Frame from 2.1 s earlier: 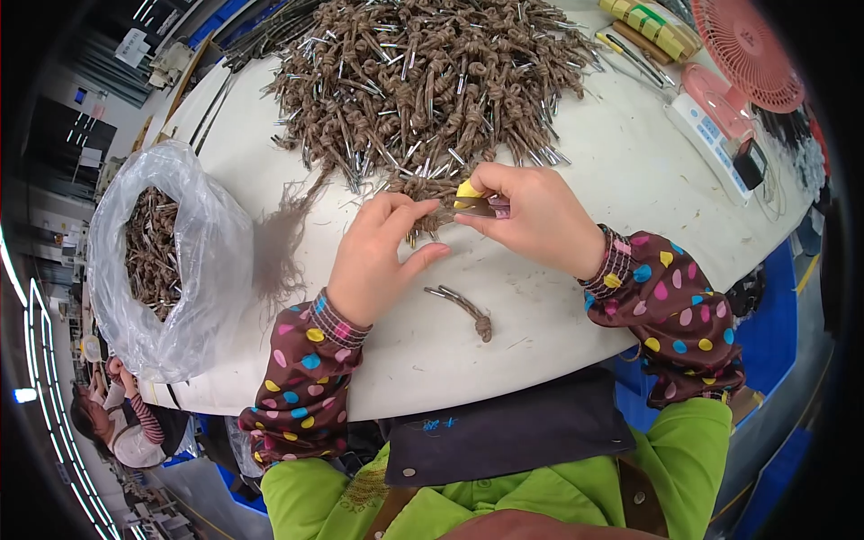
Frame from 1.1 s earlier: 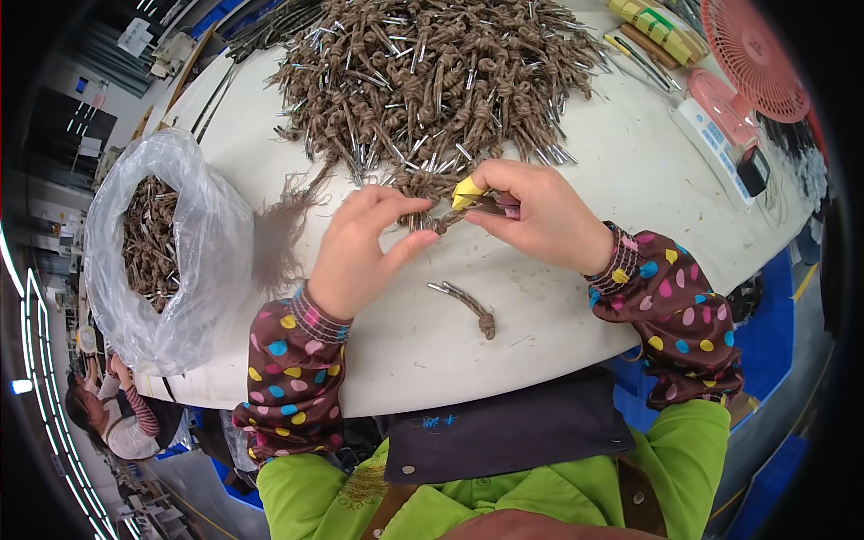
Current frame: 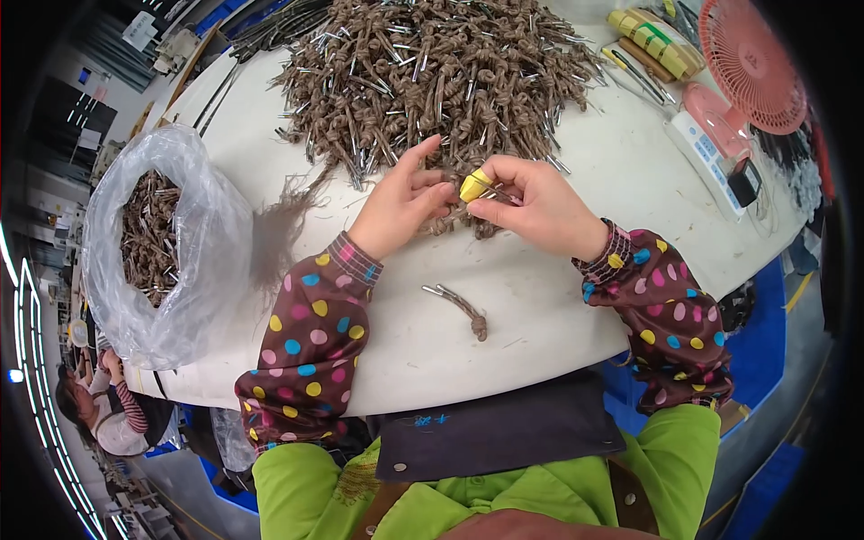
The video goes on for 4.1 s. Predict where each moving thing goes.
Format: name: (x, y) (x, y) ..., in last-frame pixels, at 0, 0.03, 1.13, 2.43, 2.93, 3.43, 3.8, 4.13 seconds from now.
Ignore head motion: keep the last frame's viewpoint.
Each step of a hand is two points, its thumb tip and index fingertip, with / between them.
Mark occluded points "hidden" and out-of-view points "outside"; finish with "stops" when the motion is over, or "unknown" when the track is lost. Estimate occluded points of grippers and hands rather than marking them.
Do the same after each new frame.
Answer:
small thread snips: (499, 193) (500, 192) (529, 121) (481, 210) (473, 223) (463, 236) (458, 241) (486, 198)
knotted brown cord with metal tips: (456, 200) (457, 199) hidden (442, 237) (411, 224) (421, 226) stops
left hand: (445, 189)/(432, 148) (443, 188)/(429, 145) (398, 158)/(375, 162) (426, 249)/(426, 238) (404, 224)/(410, 223) (410, 230)/(415, 229) (420, 236)/(420, 234) (419, 235)/(422, 239)
right hand: (474, 211)/(473, 197) (475, 208)/(474, 194) (496, 127)/(492, 117) (454, 224)/(456, 205) (464, 195)/(479, 163) (442, 245)/(462, 232) (444, 251)/(459, 233) (452, 215)/(466, 202)

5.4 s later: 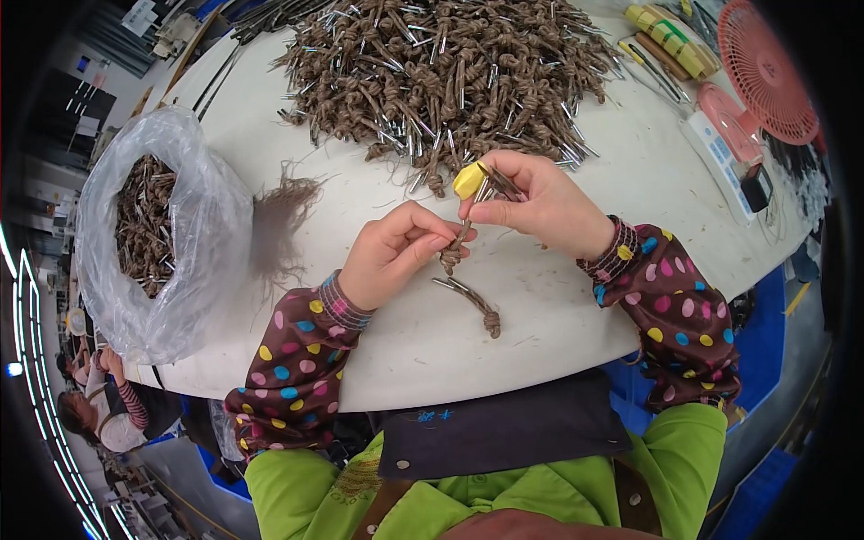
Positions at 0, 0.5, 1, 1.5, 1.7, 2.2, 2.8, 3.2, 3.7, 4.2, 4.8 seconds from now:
small thread snips: (502, 185) (484, 211) (479, 229) (494, 201) (496, 201) (486, 238) (511, 184) (513, 182) (514, 182) (469, 201) (485, 201)
knotted brown cord with metal tips: (460, 236) (440, 206) (448, 211) (449, 233) (448, 226) (462, 301) stops
knotted brown cord with metal tips: hidden hidden hidden hidden hidden (416, 181) (466, 191) (470, 191) (469, 194) (455, 204) (461, 201)
left hand: (443, 241)/(451, 231) (426, 215)/(428, 209) (433, 221)/(433, 216) (426, 224)/(431, 223) (386, 201)/(387, 204) (424, 190)/(407, 178) (439, 210)/(437, 172) (421, 197)/(433, 183) (431, 201)/(421, 191) (433, 206)/(428, 198) (439, 216)/(435, 203)
right hand: (471, 211)/(462, 192) (470, 219)/(484, 201) (463, 238)/(481, 222) (472, 215)/(475, 175) (477, 217)/(483, 200) (468, 263)/(471, 236) (485, 199)/(484, 179) (482, 196)/(483, 187) (476, 191)/(471, 163) (471, 214)/(498, 200) (494, 215)/(498, 213)

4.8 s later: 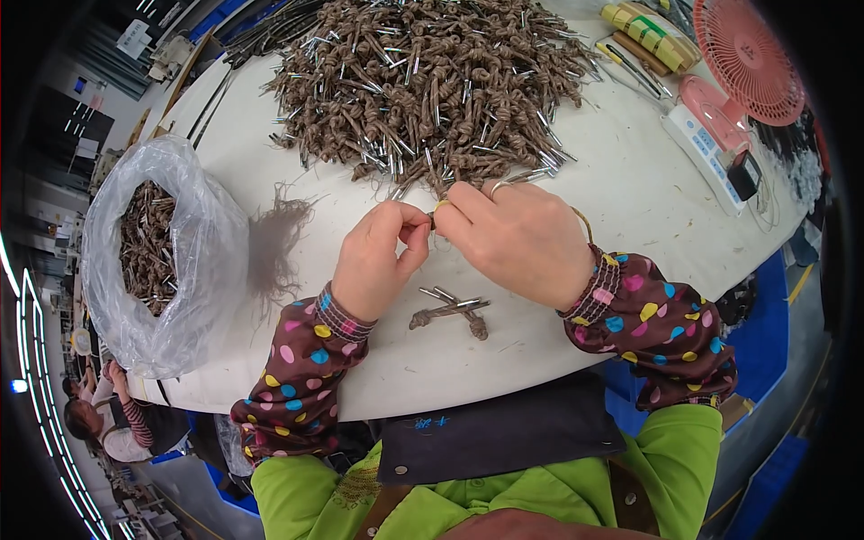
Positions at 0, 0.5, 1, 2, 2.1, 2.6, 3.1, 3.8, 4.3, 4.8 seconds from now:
small thread snips: (460, 214) (473, 213) (488, 193) (475, 198) (462, 214) (471, 205) (480, 196) (478, 216) (484, 219) (473, 222)
knotted brown cord with metal tips: (439, 215) (443, 213) (448, 193) (457, 238) (457, 239) (457, 244) (433, 205) (442, 230) (448, 262) (410, 220)
left hand: (419, 230)/(414, 219) (405, 213)/(403, 213) (416, 223)/(391, 178) (408, 217)/(414, 213) (412, 220)/(419, 216) (416, 222)/(422, 216) (346, 187)/(340, 180) (421, 238)/(430, 222) (432, 264)/(431, 263) (407, 219)/(408, 219)
right hand: (469, 227)/(472, 225) (451, 231)/(458, 189) (463, 208)/(471, 199) (461, 206)/(475, 191) (455, 225)/(472, 203) (454, 240)/(472, 222) (464, 217)/(475, 202) (460, 236)/(471, 212) (465, 248)/(466, 218) (450, 224)/(470, 208)

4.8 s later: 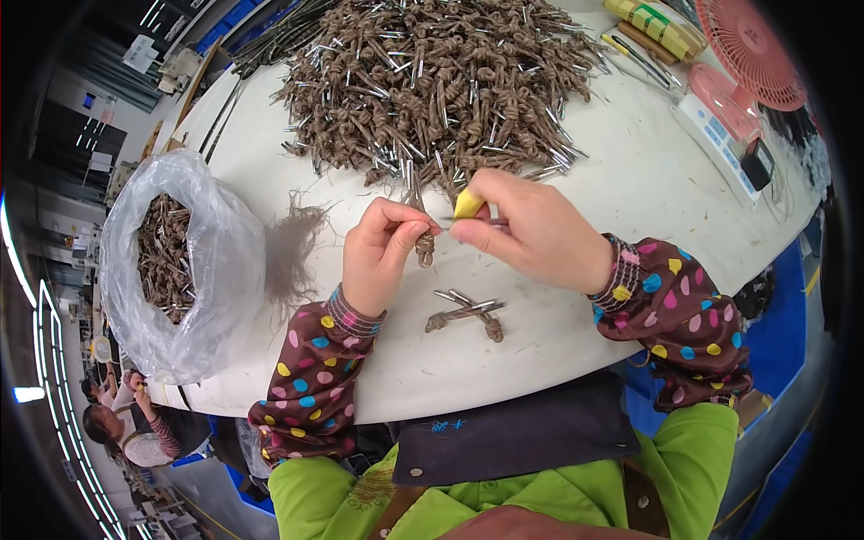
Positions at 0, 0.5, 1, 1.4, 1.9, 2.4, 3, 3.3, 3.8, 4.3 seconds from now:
small thread snips: (483, 223) (466, 238) (481, 190) (490, 193) (494, 177) (482, 201) (467, 230) (486, 203) (521, 156) (514, 161)
knotted brown cord with metal tips: (421, 223) (430, 226) (449, 245) (459, 227) (458, 222) (436, 214) (441, 219) (442, 218) (472, 217) (472, 230)
left hand: (418, 222)/(419, 222) (431, 231)/(429, 227) (440, 239)/(440, 239) (441, 233)/(445, 223) (438, 234)/(438, 229) (428, 223)/(432, 224) (436, 227)/(433, 225) (435, 228)/(435, 226) (393, 201)/(388, 190) (442, 258)/(456, 229)
right hand: (460, 226)/(480, 209) (451, 252)/(470, 230) (451, 211)/(451, 193) (464, 212)/(475, 194) (461, 202)/(471, 184) (471, 190)/(485, 169) (457, 245)/(480, 221) (462, 228)/(482, 205) (472, 197)/(475, 175) (478, 208)/(471, 181)

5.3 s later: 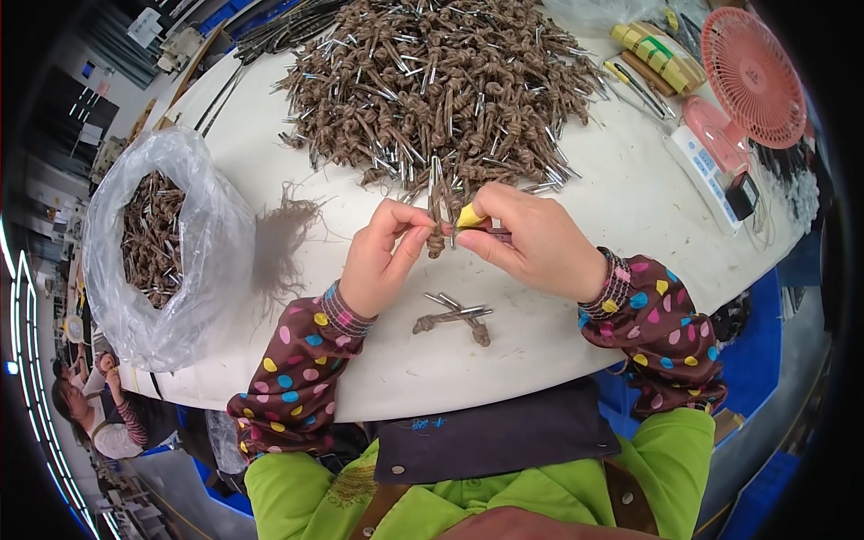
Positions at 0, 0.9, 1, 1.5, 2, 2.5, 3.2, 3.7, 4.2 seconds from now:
small thread snips: (486, 231) (515, 198) (517, 196) (469, 293) (494, 218) (505, 184) (492, 207) stops
knotted brown cord with metal tips: (436, 216) (442, 225) (444, 226) (458, 299) (451, 333) stops
left hand: (423, 229)/(424, 221) (428, 237)/(429, 232) (428, 237)/(430, 234) (391, 254)/(403, 231) (405, 202)/(393, 195) (445, 217)/(449, 214) (412, 206)/(424, 186) (344, 174)/(346, 160) (412, 207)/(416, 198)
right hand: (464, 241)/(480, 226) (473, 222)/(481, 189) (475, 215)/(482, 179) (464, 307)/(464, 288) (472, 236)/(479, 219) (474, 193)/(467, 177) (466, 220)/(474, 208) (470, 222)/(471, 215) (468, 224)/(470, 215)

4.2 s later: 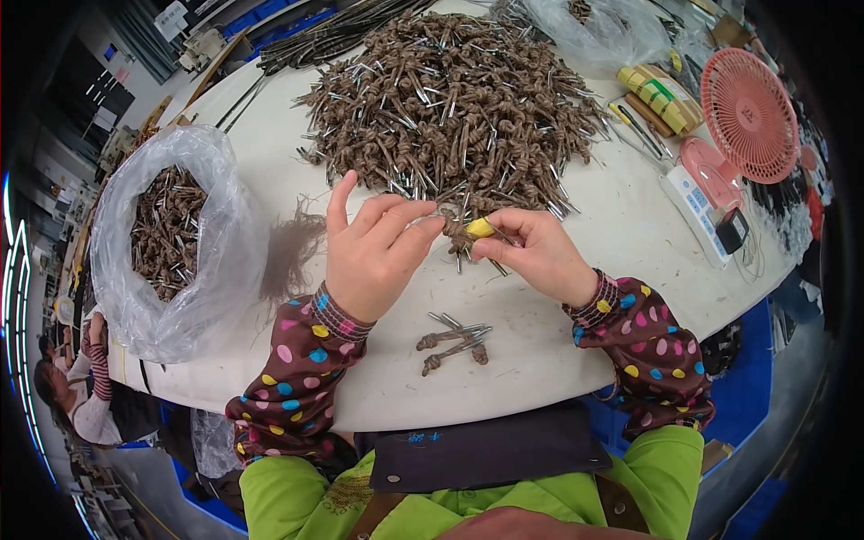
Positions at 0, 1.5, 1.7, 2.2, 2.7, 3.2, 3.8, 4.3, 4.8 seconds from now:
small thread snips: (504, 236) (491, 254) (500, 234) (499, 230) (492, 238) (488, 244) (494, 240) (500, 238) (496, 244)
knotted brown cord with metal tips: (468, 242) (458, 233) (468, 231) (470, 237) (461, 241) (467, 257) (478, 277) (460, 242) (469, 250)
left hand: (426, 231)/(432, 222) (420, 217)/(426, 221) (432, 225)/(431, 204) (435, 233)/(446, 211) (424, 229)/(433, 224) (437, 237)/(444, 233) (442, 249)/(454, 247) (423, 230)/(429, 206) (441, 258)/(453, 245)
right hand: (476, 250)/(478, 242) (466, 259)/(477, 226) (473, 245)/(478, 240) (479, 240)/(479, 259) (471, 247)/(475, 265) (473, 255)/(491, 234) (474, 264)/(493, 246) stops

